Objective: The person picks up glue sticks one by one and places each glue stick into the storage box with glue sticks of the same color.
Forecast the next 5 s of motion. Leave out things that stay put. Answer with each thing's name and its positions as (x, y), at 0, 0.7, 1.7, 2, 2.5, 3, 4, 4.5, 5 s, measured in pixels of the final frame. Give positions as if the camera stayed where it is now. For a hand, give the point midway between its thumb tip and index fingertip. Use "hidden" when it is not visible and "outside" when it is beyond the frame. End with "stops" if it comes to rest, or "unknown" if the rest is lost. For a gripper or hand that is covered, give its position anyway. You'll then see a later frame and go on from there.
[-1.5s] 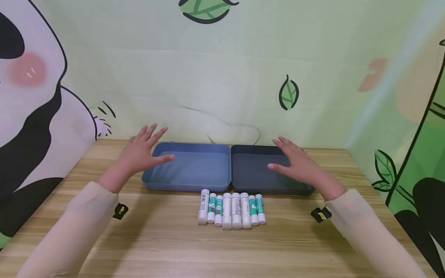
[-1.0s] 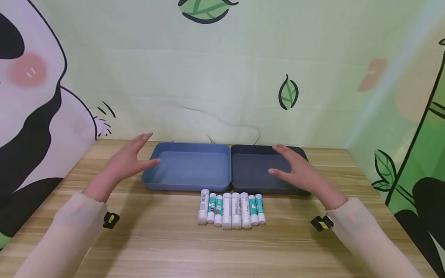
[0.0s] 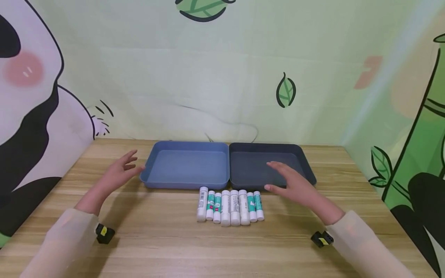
left hand: (145, 156) (145, 164) (148, 168) stops
right hand: (261, 173) (258, 184) (256, 195) stops

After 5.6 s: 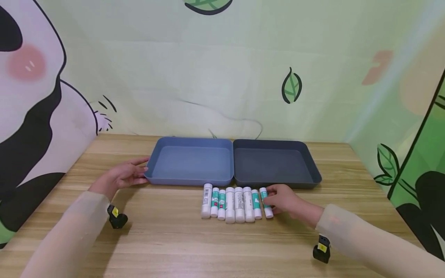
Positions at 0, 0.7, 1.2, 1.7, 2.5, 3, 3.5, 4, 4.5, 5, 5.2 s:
small green and white glue stick: (266, 202) (270, 189) (278, 170) (286, 154) (299, 128) (302, 126) (300, 134) (299, 145) (296, 153) stops
right hand: (260, 192) (263, 179) (269, 160) (277, 146) (288, 123) (293, 121) (290, 129) (289, 140) (287, 149) (287, 152) (287, 153)

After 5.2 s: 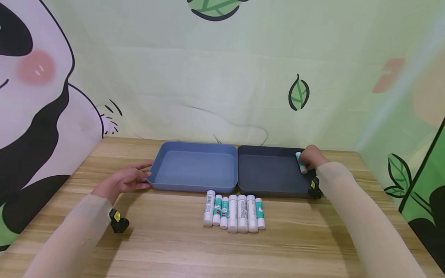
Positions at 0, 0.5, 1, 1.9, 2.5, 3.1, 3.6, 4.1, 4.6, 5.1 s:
right hand: (293, 160) (293, 160) (294, 158) (288, 145) (264, 193) (258, 198) (255, 199) (254, 200) (255, 198) (258, 195)

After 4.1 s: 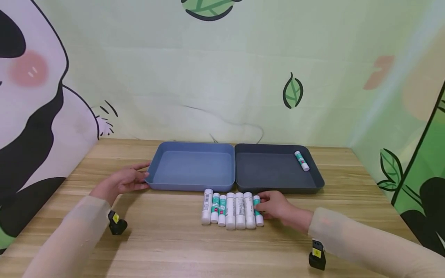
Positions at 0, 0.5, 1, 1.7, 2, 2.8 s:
small green and white glue stick: (258, 211) (260, 209) (262, 206) (283, 163) (296, 140) (305, 124)
right hand: (251, 198) (252, 196) (254, 193) (274, 152) (284, 130) (294, 118)

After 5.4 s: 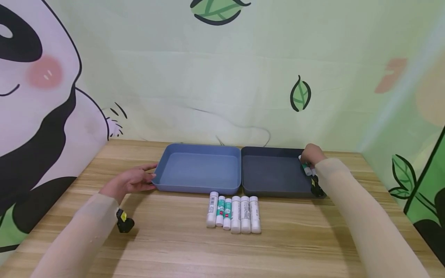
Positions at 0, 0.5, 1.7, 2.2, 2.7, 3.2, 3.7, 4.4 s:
right hand: (295, 159) (293, 155) (288, 140) (279, 167) (263, 195) (260, 200) (254, 202) (251, 202)

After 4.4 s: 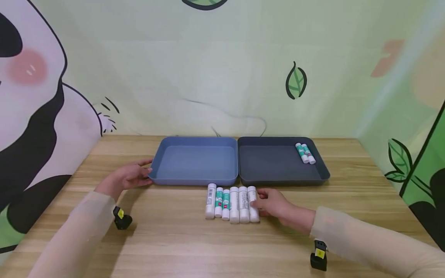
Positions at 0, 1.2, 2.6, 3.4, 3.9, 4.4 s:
large white glue stick: (253, 205) (254, 204) (258, 175) (246, 130) (234, 121) hidden
right hand: (249, 194) (248, 194) (253, 166) (242, 126) (230, 118) unknown

